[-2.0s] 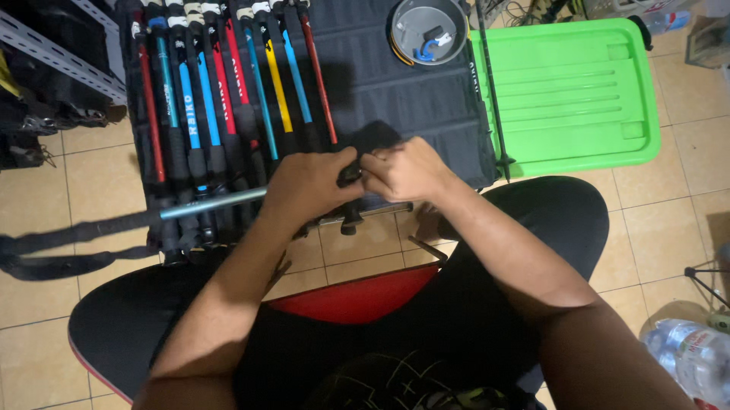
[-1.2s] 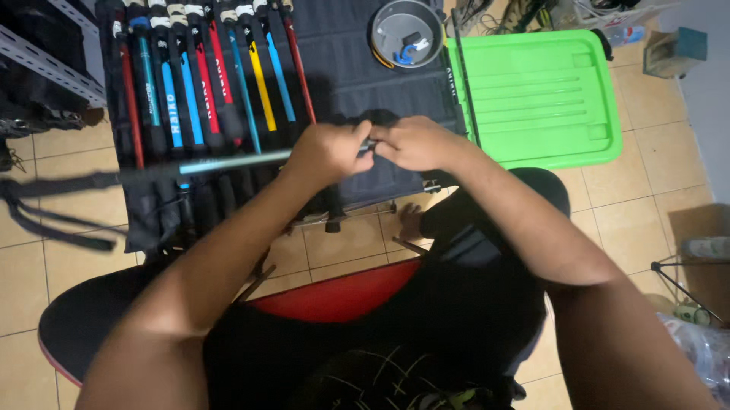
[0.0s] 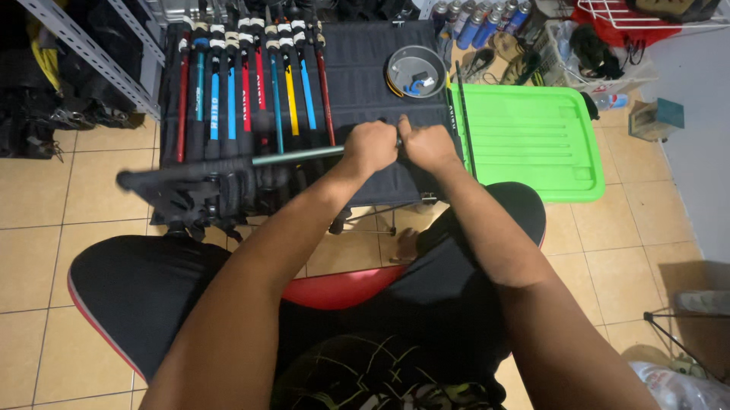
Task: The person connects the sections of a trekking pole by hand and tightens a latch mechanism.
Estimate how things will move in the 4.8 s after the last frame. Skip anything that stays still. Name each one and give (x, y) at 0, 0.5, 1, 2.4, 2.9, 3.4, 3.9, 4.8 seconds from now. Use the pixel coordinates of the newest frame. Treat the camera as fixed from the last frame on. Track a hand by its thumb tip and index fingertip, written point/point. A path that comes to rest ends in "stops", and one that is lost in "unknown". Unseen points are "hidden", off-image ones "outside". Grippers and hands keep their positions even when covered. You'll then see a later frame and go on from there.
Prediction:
teal trekking pole upper section with black grip: (258, 161) (258, 140) (261, 163) (264, 176) (264, 106) (265, 119) (256, 131) (251, 144)
left hand: (389, 144)/(385, 150) (390, 136)/(386, 140) (392, 141)/(386, 145) (409, 145)/(391, 155) (405, 147)/(396, 135) (399, 133)/(396, 119) (394, 123)/(387, 136) (391, 136)/(386, 140)
right hand: (411, 140)/(406, 118) (406, 144)/(413, 142) (408, 139)/(413, 132) (410, 131)/(410, 123) (409, 153)/(407, 162) (400, 135)/(409, 129) (400, 140)/(408, 139) (402, 145)/(415, 147)

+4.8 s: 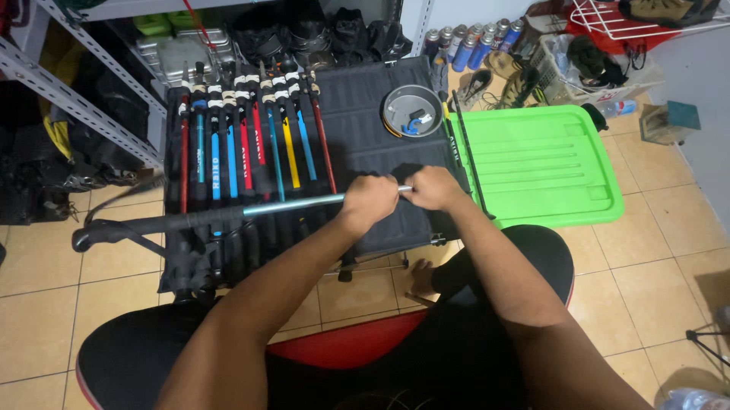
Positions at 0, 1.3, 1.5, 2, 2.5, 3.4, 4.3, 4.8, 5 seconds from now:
teal trekking pole upper section with black grip: (249, 211) (230, 211) (237, 235) (217, 208) (201, 214) (198, 204) (233, 219) (221, 217) (226, 215)
silver trekking pole lower section: (408, 189) (416, 186) (417, 182) (416, 188) (413, 191) (411, 184) (450, 178) (444, 185) (449, 180)
left hand: (390, 187)/(385, 192) (382, 197)/(376, 197) (393, 202)/(379, 200) (371, 199)/(366, 194) (358, 206)/(352, 201) (354, 185)/(353, 195) (381, 194)/(377, 196) (377, 199)/(371, 202) (379, 198)/(374, 196)
right hand: (403, 193)/(416, 193) (417, 193)/(424, 192) (422, 184)/(430, 178) (419, 194)/(429, 197) (422, 194)/(432, 197) (415, 192)/(420, 184) (396, 192)/(410, 189) (400, 197)/(413, 198) (405, 193)/(417, 193)

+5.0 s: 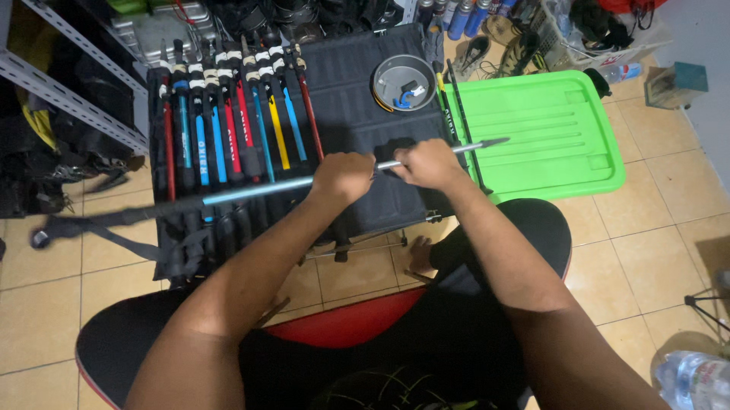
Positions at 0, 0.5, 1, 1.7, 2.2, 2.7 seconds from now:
teal trekking pole upper section with black grip: (209, 200) (191, 192) (203, 218) (106, 265) (216, 197) (233, 199)
silver trekking pole lower section: (440, 154) (432, 170) (442, 145) (494, 135) (380, 153) (389, 157)
left hand: (367, 176)/(363, 174) (358, 176)/(355, 181) (361, 179)/(352, 179) (258, 179)/(247, 188) (344, 173)/(333, 170) (355, 200)/(360, 184)
right hand: (395, 170)/(408, 169) (395, 181)/(403, 183) (401, 154)/(415, 156) (464, 127)/(470, 130) (369, 158)/(371, 155) (378, 149)/(378, 130)

